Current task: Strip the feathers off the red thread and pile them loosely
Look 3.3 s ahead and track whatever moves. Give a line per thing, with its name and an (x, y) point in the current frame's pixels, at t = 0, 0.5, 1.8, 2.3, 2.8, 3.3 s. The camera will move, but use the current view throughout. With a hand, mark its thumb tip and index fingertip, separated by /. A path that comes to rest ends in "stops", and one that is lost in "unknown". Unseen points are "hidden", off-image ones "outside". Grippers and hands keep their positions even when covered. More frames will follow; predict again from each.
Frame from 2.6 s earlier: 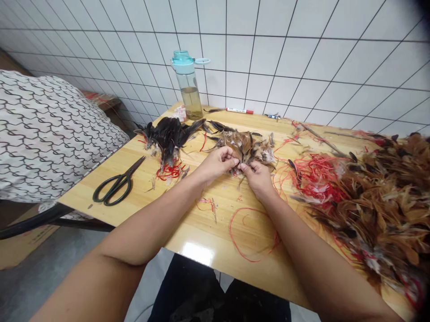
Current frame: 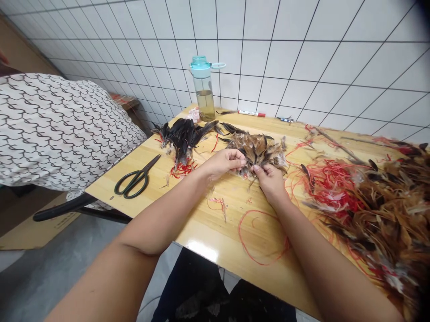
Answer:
small bunch of brown feathers on thread: (255, 167) (252, 169) (255, 168) (251, 173) stops
left hand: (249, 164)/(243, 163) (253, 166)/(248, 166) (233, 160)/(234, 161) (244, 171)/(247, 175) (245, 166)/(246, 172) (248, 169)/(249, 173)
right hand: (253, 165)/(251, 170) (250, 167)/(256, 177) (254, 166)/(251, 171) (250, 171)/(256, 179) (245, 173)/(252, 181) (243, 176)/(246, 182)

